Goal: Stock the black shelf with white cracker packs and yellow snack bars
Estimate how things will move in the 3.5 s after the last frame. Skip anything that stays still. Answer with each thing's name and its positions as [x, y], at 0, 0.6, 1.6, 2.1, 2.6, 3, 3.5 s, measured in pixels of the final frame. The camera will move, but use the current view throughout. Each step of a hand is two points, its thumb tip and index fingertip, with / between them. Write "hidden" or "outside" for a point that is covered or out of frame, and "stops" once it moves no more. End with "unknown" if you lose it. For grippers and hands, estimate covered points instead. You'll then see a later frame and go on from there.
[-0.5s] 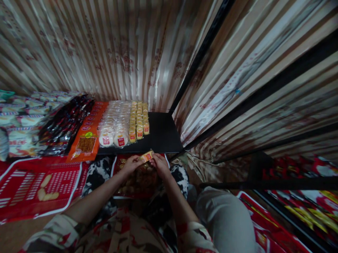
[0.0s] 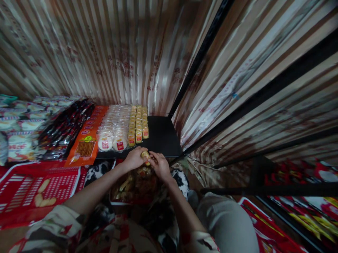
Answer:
yellow snack bar: [146, 156] [149, 137] [146, 136] stops
left hand: [145, 157]/[147, 151] [146, 150]/[150, 142] [146, 151]/[148, 142] [149, 148]/[149, 141] [146, 150]/[149, 141] stops
right hand: [149, 159]/[148, 153] [151, 140]/[151, 137] [150, 136]/[149, 133] [151, 132]/[147, 129] [153, 125]/[145, 122] [154, 117]/[145, 117] [154, 113]/[146, 114]

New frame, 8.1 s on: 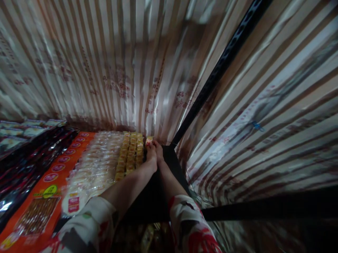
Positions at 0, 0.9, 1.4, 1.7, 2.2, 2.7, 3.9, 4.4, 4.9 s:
yellow snack bar: hidden hidden hidden hidden hidden hidden [155, 213] [155, 164] [149, 145]

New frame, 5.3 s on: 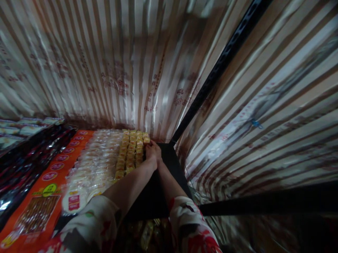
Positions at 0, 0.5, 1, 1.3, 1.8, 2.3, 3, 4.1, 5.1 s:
left hand: [152, 143]/[155, 143] [158, 143]/[158, 141] [147, 174]/[149, 159] [128, 212]/[135, 191] [130, 214]/[137, 193] [132, 210]/[135, 191] [132, 208]/[134, 190] [127, 213]/[134, 197] [124, 214]/[120, 199]

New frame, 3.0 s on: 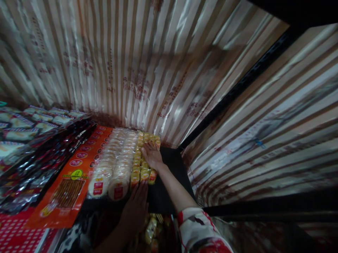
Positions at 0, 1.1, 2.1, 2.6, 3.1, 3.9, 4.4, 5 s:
left hand: [145, 202]/[149, 186] [142, 206]/[149, 192] [138, 206]/[139, 192] [138, 206]/[139, 191] [139, 205]/[139, 189] [148, 204]/[150, 188] [143, 199]/[149, 185] [145, 199]/[148, 186]
right hand: [142, 148]/[143, 145] [152, 165]/[147, 159] [134, 174]/[136, 165] [133, 154]/[136, 150] [138, 143]/[138, 139] [149, 187]/[145, 177] [145, 154]/[144, 149] [151, 140]/[148, 139]

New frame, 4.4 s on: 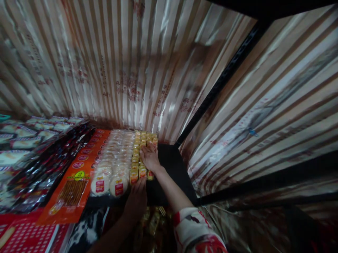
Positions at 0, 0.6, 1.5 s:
left hand: [143, 193]/[147, 180] [145, 193]/[147, 181] [154, 192]/[156, 180]
right hand: [142, 151]/[141, 147] [147, 138]/[144, 137] [156, 165]/[152, 161]

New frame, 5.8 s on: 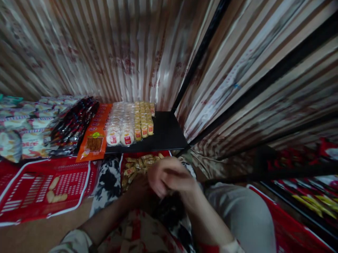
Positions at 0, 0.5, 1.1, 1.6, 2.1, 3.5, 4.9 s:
yellow snack bar: hidden hidden hidden hidden [146, 161] [158, 112] [153, 113]
right hand: [150, 181]/[144, 180] [148, 195]/[150, 194] [149, 160]/[148, 158] [152, 159]/[150, 158] [150, 161]/[151, 156] [160, 118]/[158, 116] [163, 132]/[162, 127]

